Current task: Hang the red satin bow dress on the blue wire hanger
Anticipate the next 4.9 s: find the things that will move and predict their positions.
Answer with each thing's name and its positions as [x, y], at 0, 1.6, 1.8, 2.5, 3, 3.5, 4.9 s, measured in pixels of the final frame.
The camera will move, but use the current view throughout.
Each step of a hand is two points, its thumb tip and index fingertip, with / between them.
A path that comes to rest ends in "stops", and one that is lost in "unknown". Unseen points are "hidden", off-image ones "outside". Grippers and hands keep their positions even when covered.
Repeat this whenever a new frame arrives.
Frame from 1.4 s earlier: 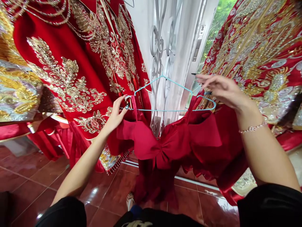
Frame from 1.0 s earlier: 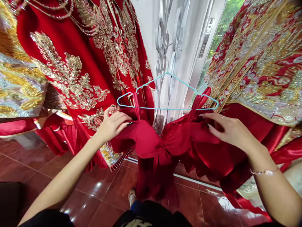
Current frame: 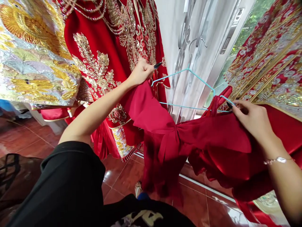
red satin bow dress: [170, 140] [177, 147] [174, 146] [174, 147] [175, 148] [176, 148] [177, 145]
left hand: [157, 64]/[145, 77] [160, 84]/[170, 78] [161, 84]/[171, 77] [204, 96]/[206, 88] [214, 95]/[211, 94] [233, 101]/[226, 99] [210, 104]/[218, 81]
right hand: [231, 108]/[230, 105] [212, 73]/[216, 56] [197, 79]/[198, 65] [208, 85]/[210, 88] [210, 75]/[226, 87] [222, 65]/[232, 83] [202, 64]/[222, 72]

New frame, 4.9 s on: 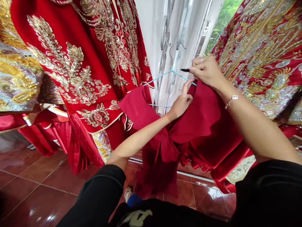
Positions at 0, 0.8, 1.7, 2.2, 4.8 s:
red satin bow dress: [165, 143] [161, 145] [162, 144] [162, 146] [163, 133]
left hand: [191, 102]/[196, 81] [132, 101]/[136, 81] [137, 94]/[131, 75] [147, 90]/[150, 68] [120, 79]/[127, 82]
right hand: [183, 66]/[199, 74] [146, 93]/[136, 89] [148, 94]/[137, 92] [163, 84]/[150, 85] unknown

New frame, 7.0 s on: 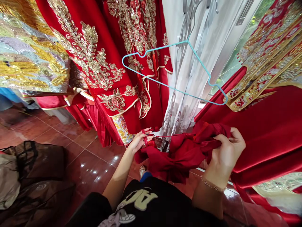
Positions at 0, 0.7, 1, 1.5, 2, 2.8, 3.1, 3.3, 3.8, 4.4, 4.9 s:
red satin bow dress: [179, 154] [181, 157] [182, 157] [180, 155] [182, 157] [166, 163] [169, 167] [172, 166] [175, 154] [169, 147] [166, 142]
blue wire hanger: [180, 71] [180, 71] [180, 71] [180, 71] [180, 71] [180, 71] [180, 71] [180, 71] [180, 71] [179, 71] [192, 74]
left hand: [148, 136]/[152, 130] [154, 166]/[151, 167] [149, 151]/[145, 155] [182, 133]/[180, 129] [175, 123]/[171, 130] [174, 130]/[178, 135] [180, 141]/[181, 146] [163, 138]/[166, 136] [145, 132]/[148, 127] [138, 132]/[141, 126] [139, 110]/[139, 102]
right hand: [217, 133]/[223, 135] [215, 137]/[221, 139] [216, 137]/[223, 139] [205, 137]/[212, 137] [215, 141]/[218, 137] [171, 148]/[166, 144] [178, 149]/[175, 154] [204, 149]/[192, 143] [235, 115]/[239, 97] [211, 92]/[205, 89] [231, 75]/[242, 70]

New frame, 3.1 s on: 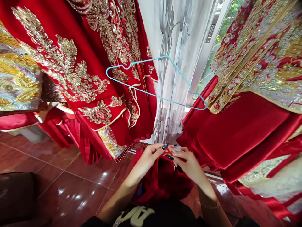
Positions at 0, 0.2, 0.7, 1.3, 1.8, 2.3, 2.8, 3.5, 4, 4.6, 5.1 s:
red satin bow dress: [163, 178] [165, 176] [168, 162] [161, 156] [158, 151] [155, 147] [160, 148] [164, 147] [165, 147] [164, 148] [166, 144]
blue wire hanger: [161, 81] [161, 81] [161, 81] [163, 83] [175, 84] [178, 83] [176, 83] stops
left hand: [170, 149]/[172, 153] [154, 148]/[157, 144] [135, 144]/[139, 137] [128, 145]/[131, 137] [127, 122]/[127, 113] [118, 96]/[121, 88] [130, 89]/[132, 87] [141, 150]/[132, 151] [130, 143]/[123, 146] [119, 134]/[121, 134] [115, 104]/[105, 98]
right hand: [170, 156]/[168, 161] [193, 153]/[182, 149] [215, 118]/[215, 102] [193, 99]/[188, 96] [207, 84]/[215, 80] [212, 83]/[220, 83] [209, 85]/[214, 87] [195, 131]/[194, 130] [201, 124]/[202, 125] [209, 128]/[204, 124] [233, 107]/[254, 91]

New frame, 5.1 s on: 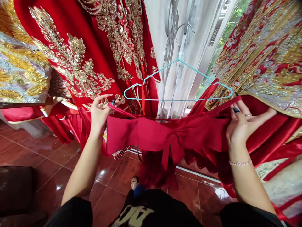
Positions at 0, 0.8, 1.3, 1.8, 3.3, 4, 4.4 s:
red satin bow dress: [166, 142] [170, 138] [169, 139] hidden [164, 134] [174, 140] [174, 137]
left hand: [118, 101]/[109, 96] [140, 82]/[133, 70] [144, 82]/[140, 68] unknown
right hand: [232, 109]/[253, 94] [226, 99]/[237, 91] [222, 89]/[234, 75] [237, 71]/[248, 54] [224, 88]/[233, 79] [226, 76]/[227, 62] [240, 64]/[244, 50]

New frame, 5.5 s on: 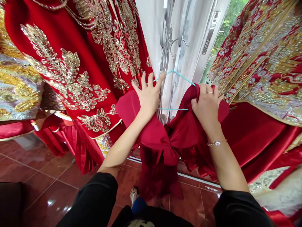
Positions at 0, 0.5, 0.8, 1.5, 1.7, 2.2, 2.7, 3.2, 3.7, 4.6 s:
red satin bow dress: [165, 148] [162, 147] [162, 146] [164, 146] [164, 148] [163, 151] [164, 142] [164, 146] [166, 154] [171, 174]
left hand: [155, 90]/[164, 72] [134, 97]/[139, 80] [128, 97]/[133, 83] [133, 96]/[138, 86] [130, 93]/[133, 90] [132, 96]/[135, 94] [122, 87]/[125, 87] [110, 116]/[112, 119] [116, 135]/[119, 129] [126, 159]/[133, 159]
right hand: [194, 99]/[196, 86] [200, 101]/[202, 92] [199, 100]/[205, 92] [199, 100]/[202, 91] [204, 95]/[208, 92] [197, 105]/[203, 94] [214, 91]/[214, 92] [209, 97]/[210, 97] [206, 94]/[205, 97] [205, 148]/[208, 151]

